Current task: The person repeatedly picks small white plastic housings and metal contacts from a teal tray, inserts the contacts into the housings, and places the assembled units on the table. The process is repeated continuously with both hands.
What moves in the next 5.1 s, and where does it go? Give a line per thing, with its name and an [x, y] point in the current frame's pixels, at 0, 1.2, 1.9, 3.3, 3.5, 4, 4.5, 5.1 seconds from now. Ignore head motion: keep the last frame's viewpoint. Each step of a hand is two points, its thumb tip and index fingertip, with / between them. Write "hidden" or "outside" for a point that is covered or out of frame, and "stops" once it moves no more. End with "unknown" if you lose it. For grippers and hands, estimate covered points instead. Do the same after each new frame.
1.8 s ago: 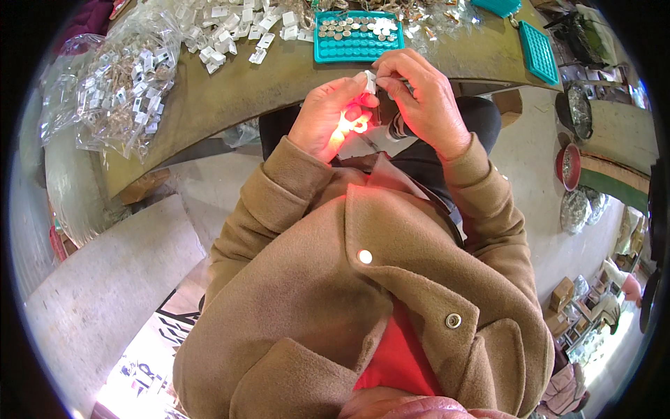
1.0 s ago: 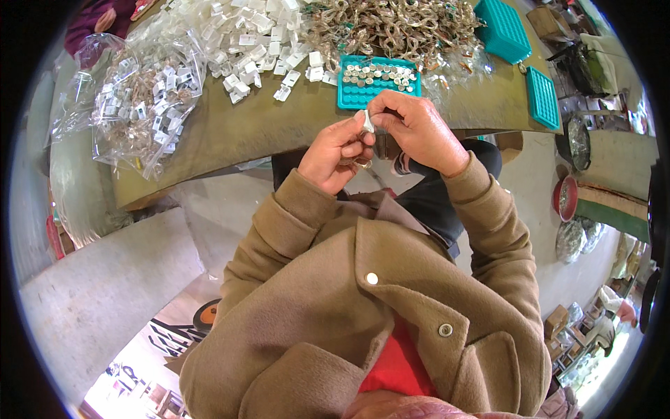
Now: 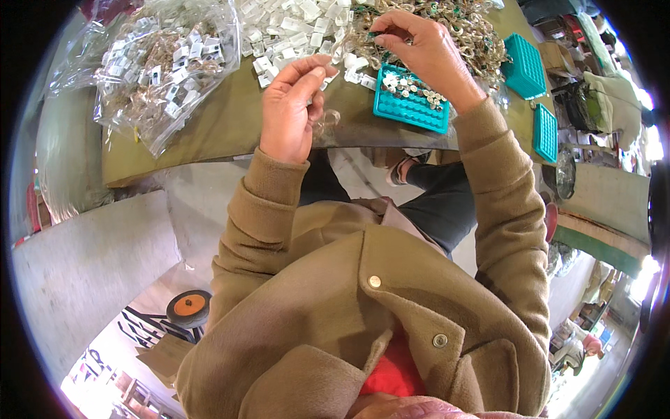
white battery housing with coiled LED wire: [325, 123] hidden hidden [340, 167] [337, 168] [337, 163] [337, 158] [328, 142]
coiled LED wire with green circuit board: [353, 44] [384, 123] [384, 142] [384, 163] [388, 167] [386, 163] hidden hidden
white hinged plastic housing: hidden hidden hidden [358, 101] [360, 103] [372, 103] [351, 107] [347, 107]
left hand: [320, 71]/[327, 59] [376, 119]/[376, 116] [335, 102]/[333, 102] [356, 120]/[357, 103] [357, 121]/[357, 102] [368, 123]/[363, 103] [349, 114]/[350, 106] [337, 110]/[346, 102]
right hand: [380, 40]/[379, 29] [386, 112]/[387, 111] [388, 106]/[391, 107] [383, 121]/[377, 124] [382, 122]/[378, 127] [375, 121]/[374, 123] [377, 129]/[377, 119] [375, 130]/[376, 124]

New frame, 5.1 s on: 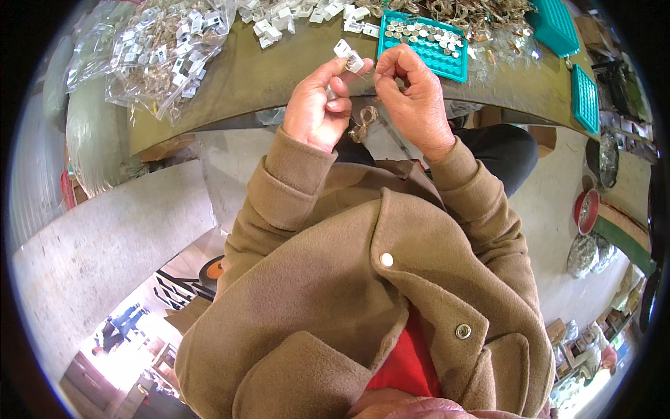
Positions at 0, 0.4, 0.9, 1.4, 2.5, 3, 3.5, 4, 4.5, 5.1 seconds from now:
white battery housing with coiled LED wire: [332, 93] [347, 96] [352, 90] [384, 96] [391, 91] [387, 98] [386, 98] [390, 96] [394, 106] hidden
coiled LED wire with green circuit board: hidden hidden [408, 95] [430, 101] [431, 101] [426, 110] [428, 104] [426, 106] [418, 115] hidden
white hinged plastic housing: [349, 57] [372, 57] [376, 54] [404, 64] [410, 55] [412, 59] [408, 61] [411, 57] [415, 62] [423, 60]
silver button battery: hidden hidden hidden [450, 53] [442, 48] [410, 68] [407, 71] [408, 66] hidden hidden
silver button battery: hidden hidden hidden hidden hidden hidden [453, 41] [436, 56] [413, 71] hidden
left hand: [337, 60]/[349, 53] [353, 63]/[363, 61] [360, 57]/[373, 55] [402, 73]/[410, 70] [407, 65]/[414, 64] [408, 72]/[410, 65] [404, 64]/[412, 68] [407, 68]/[414, 68] [413, 77]/[416, 69] [407, 80]/[413, 79]
right hand: [378, 76]/[378, 69] [401, 83]/[393, 74] [431, 75]/[436, 66] [454, 59]/[459, 53] [449, 57]/[449, 49] [422, 73]/[424, 67] [459, 45]/[456, 40] [445, 60]/[442, 51] [428, 76]/[426, 69] [423, 72]/[421, 84]

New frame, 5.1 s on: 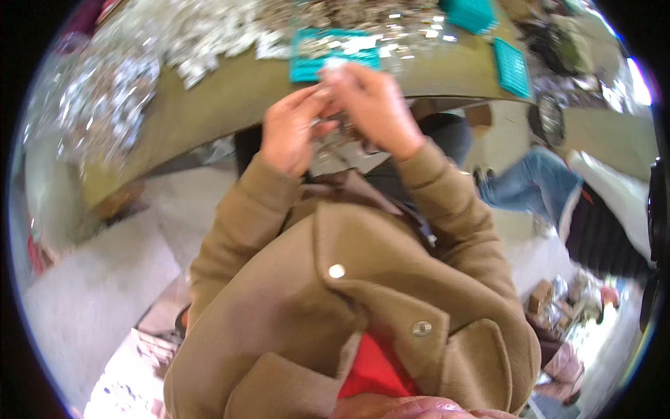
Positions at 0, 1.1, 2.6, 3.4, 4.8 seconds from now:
white battery housing with coiled LED wire: hidden hidden [337, 135] [320, 125] [261, 130]
coiled LED wire with green circuit board: hidden hidden [347, 161] [337, 147] [265, 121]
white hinged plastic housing: [333, 69] [319, 95] [356, 111] [339, 88] [256, 73]
left hand: [321, 91]/[328, 89] [302, 87]/[317, 95] [346, 105]/[361, 113] [326, 84]/[339, 93] [243, 73]/[256, 77]
right hand: [333, 81]/[335, 93] [326, 105]/[313, 80] [395, 84]/[397, 79] [365, 81]/[355, 76] [265, 64]/[267, 60]

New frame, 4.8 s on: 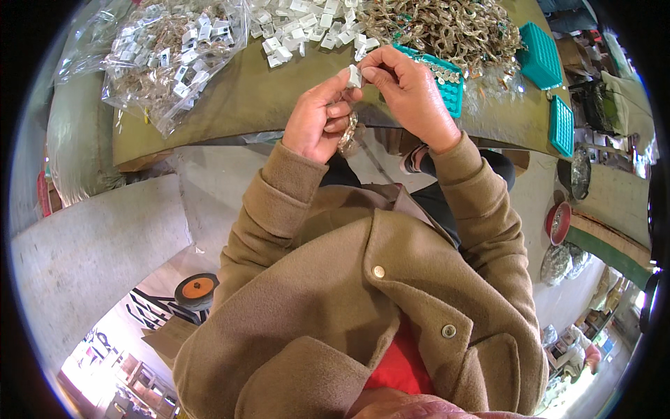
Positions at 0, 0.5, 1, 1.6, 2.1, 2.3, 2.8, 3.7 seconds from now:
white battery housing with coiled LED wire: [344, 134] [323, 132] hidden hidden hidden hidden hidden hidden
coiled LED wire with green circuit board: [351, 127] [336, 132] hidden hidden hidden hidden hidden hidden
white hinged plastic housing: [354, 76] [337, 77] [173, 1] hidden hidden hidden hidden hidden
coiled LED wire with green circuit board: hidden hidden hidden [397, 27] [374, 25] [357, 46] [368, 73] [407, 88]
left hand: [340, 71]/[351, 79] [326, 60]/[344, 67] outside [367, 75]/[376, 78] [336, 51]/[342, 37] [326, 44]/[324, 24] [354, 79]/[357, 79] [377, 86]/[374, 78]
right hand: [367, 71]/[367, 67] [375, 56]/[364, 49] [424, 27]/[414, 12] [414, 28]/[403, 24] [392, 28]/[386, 19] [373, 51]/[369, 41] [379, 77]/[373, 64] [418, 82]/[420, 83]

